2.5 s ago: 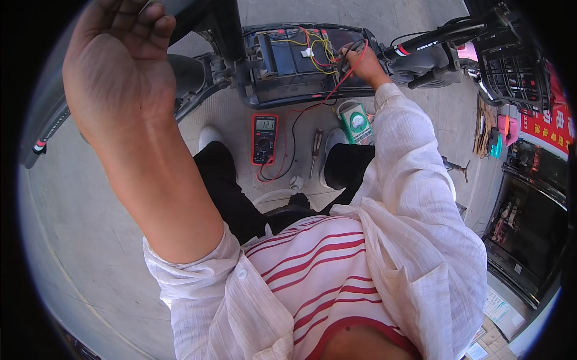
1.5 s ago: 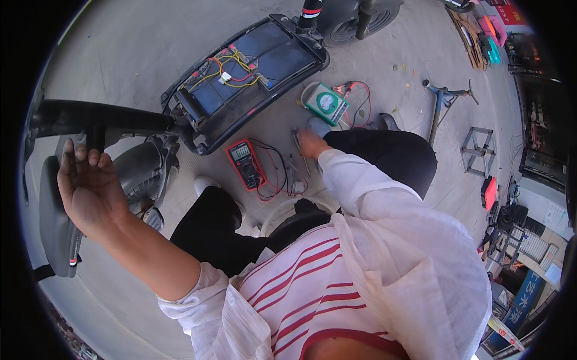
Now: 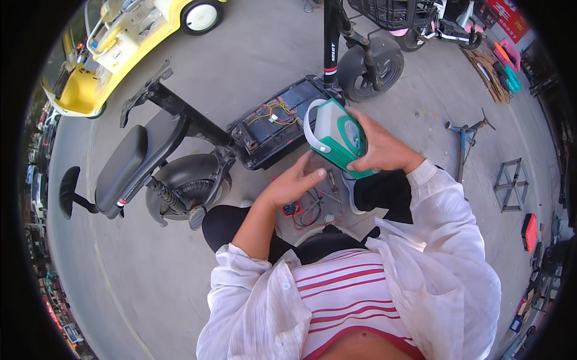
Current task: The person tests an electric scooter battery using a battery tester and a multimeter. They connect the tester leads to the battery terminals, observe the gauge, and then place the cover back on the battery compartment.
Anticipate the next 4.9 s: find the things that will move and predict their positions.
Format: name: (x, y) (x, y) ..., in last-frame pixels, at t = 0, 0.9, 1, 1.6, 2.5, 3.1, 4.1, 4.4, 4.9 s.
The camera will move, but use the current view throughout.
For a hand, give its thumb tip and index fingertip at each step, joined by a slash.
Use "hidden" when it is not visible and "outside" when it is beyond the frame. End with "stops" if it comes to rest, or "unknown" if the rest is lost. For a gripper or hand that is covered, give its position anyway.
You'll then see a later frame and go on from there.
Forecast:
green and white battery tester: (341, 137) (188, 154) (183, 156) (158, 95) (217, 96) (214, 107) stops
battery tester's red probe with lead: hidden (357, 189) (360, 184) (391, 97) (307, 84) (278, 90) (271, 92) (263, 95) (260, 104)
left hand: (324, 171)/(315, 153) (175, 211)/(215, 143) (171, 215)/(209, 144) (165, 131)/(160, 99) (224, 101)/(209, 107) (221, 111)/(209, 114) (220, 113)/(211, 114) (220, 116)/(210, 120) (220, 116)/(210, 120)
right hand: (352, 165)/(350, 109) (340, 166)/(342, 161) (348, 155)/(350, 151) (394, 89)/(394, 88) (307, 68)/(302, 80) (279, 76)/(274, 86) (272, 81)/(269, 89) (258, 95)/(258, 97) (255, 106)/(256, 107)

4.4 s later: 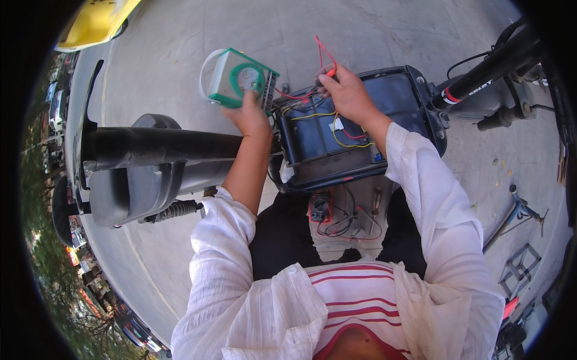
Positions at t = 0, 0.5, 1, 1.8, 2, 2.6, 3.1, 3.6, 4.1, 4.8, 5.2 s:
battery tester's red probe with lead: (329, 76) (320, 85) (311, 93) (327, 87) (325, 87) (315, 91) (311, 92) (317, 89) (326, 87) stops
right hand: (321, 76)/(320, 77) (312, 88)/(313, 86) (307, 95)/(309, 91) (318, 86)/(315, 87) (316, 87)/(316, 89) (309, 93)/(311, 91) (305, 94)/(307, 93) (310, 90)/(312, 90) (315, 87)/(318, 88) (316, 87)/(318, 91) (315, 88)/(317, 93)

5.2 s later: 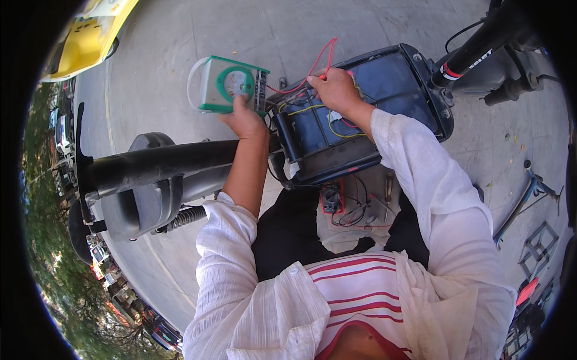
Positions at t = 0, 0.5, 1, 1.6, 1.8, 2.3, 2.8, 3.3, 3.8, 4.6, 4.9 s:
green and white battery tester: (234, 86) (233, 86) (233, 83) (231, 85) (229, 87) (231, 86) (231, 85) (231, 84) (230, 85) (230, 75) (256, 70)
battery tester's red probe with lead: (321, 78) (298, 83) (303, 86) (304, 86) (302, 87) (311, 81) (310, 85) (299, 88) (295, 87) (346, 45) (365, 46)
left hand: (242, 94)/(226, 95) (242, 94)/(226, 94) (246, 91)/(226, 95) (246, 90)/(226, 98) (251, 92)/(226, 102) (253, 93)/(227, 103) unknown
right hand: (308, 80)/(312, 85) (289, 90)/(296, 87) (296, 91)/(300, 89) (295, 91)/(301, 89) (296, 92)/(300, 89) (303, 84)/(306, 83) (302, 87)/(305, 86) (294, 95)/(301, 91) (294, 96)/(300, 91) (333, 49)/(333, 48) (356, 45)/(357, 44)

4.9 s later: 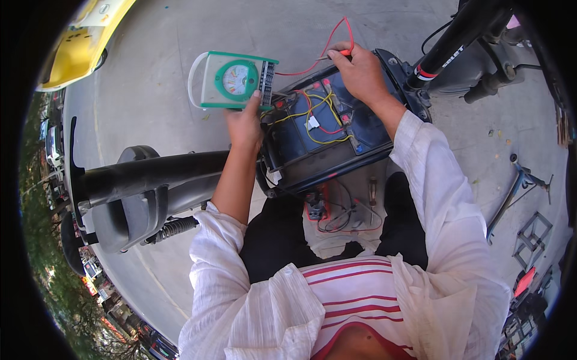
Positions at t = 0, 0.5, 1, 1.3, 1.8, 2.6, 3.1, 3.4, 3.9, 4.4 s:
battery tester's red probe with lead: (341, 54) (349, 56) (347, 64) (336, 75) (339, 74) (323, 78) (321, 77) (321, 77) (321, 76) (354, 55)
right hand: (332, 53)/(333, 53) (340, 56)/(341, 56) (336, 64)/(337, 62) (326, 77)/(328, 74) (329, 74)/(330, 74) (315, 80)/(319, 77) (313, 81)/(318, 78) (312, 81)/(317, 79) (313, 82)/(318, 79) (343, 58)/(346, 54)

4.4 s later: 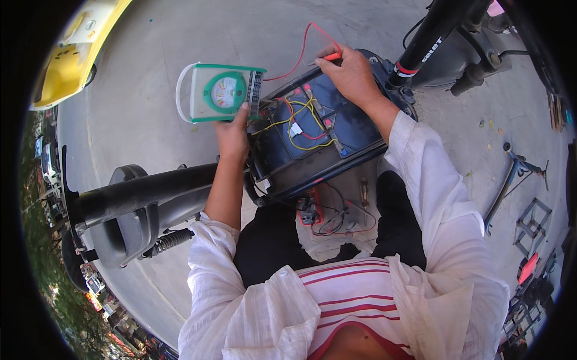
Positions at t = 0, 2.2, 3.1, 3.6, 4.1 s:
green and white battery tester: (225, 93) (264, 99) (268, 104) (273, 107) (268, 97)
battery tester's red probe with lead: (331, 58) (345, 78) (343, 79) (343, 79) (334, 77)
left hand: (246, 104)/(231, 98) (287, 112)/(267, 100) (291, 123)/(283, 114) (296, 125)/(283, 112) (294, 117)/(284, 112)
right hand: (320, 62)/(323, 58) (333, 81)/(338, 82) (332, 81)/(334, 81) (332, 82)/(334, 82) (322, 79)/(324, 80)

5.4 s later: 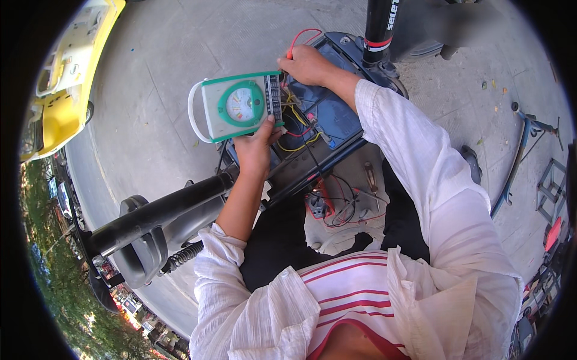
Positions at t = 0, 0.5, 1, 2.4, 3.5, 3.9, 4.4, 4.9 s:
green and white battery tester: (241, 106) (241, 105) (240, 105) (275, 174) (279, 171) (278, 170) (273, 171) (272, 172)
battery tester's red probe with lead: (289, 56) (290, 55) (289, 55) (335, 85) (330, 92) stops
left hand: (272, 117)/(261, 112) (271, 117)/(262, 112) (271, 117)/(260, 112) (311, 176)/(298, 169) (313, 170)/(303, 166) (314, 169)/(304, 166) (310, 171)/(297, 166) (311, 170)/(299, 166)
right hand: (277, 62)/(289, 69) (277, 61)/(289, 69) (278, 62)/(289, 70) (324, 91)/(324, 89) (318, 98)/(324, 98) stops

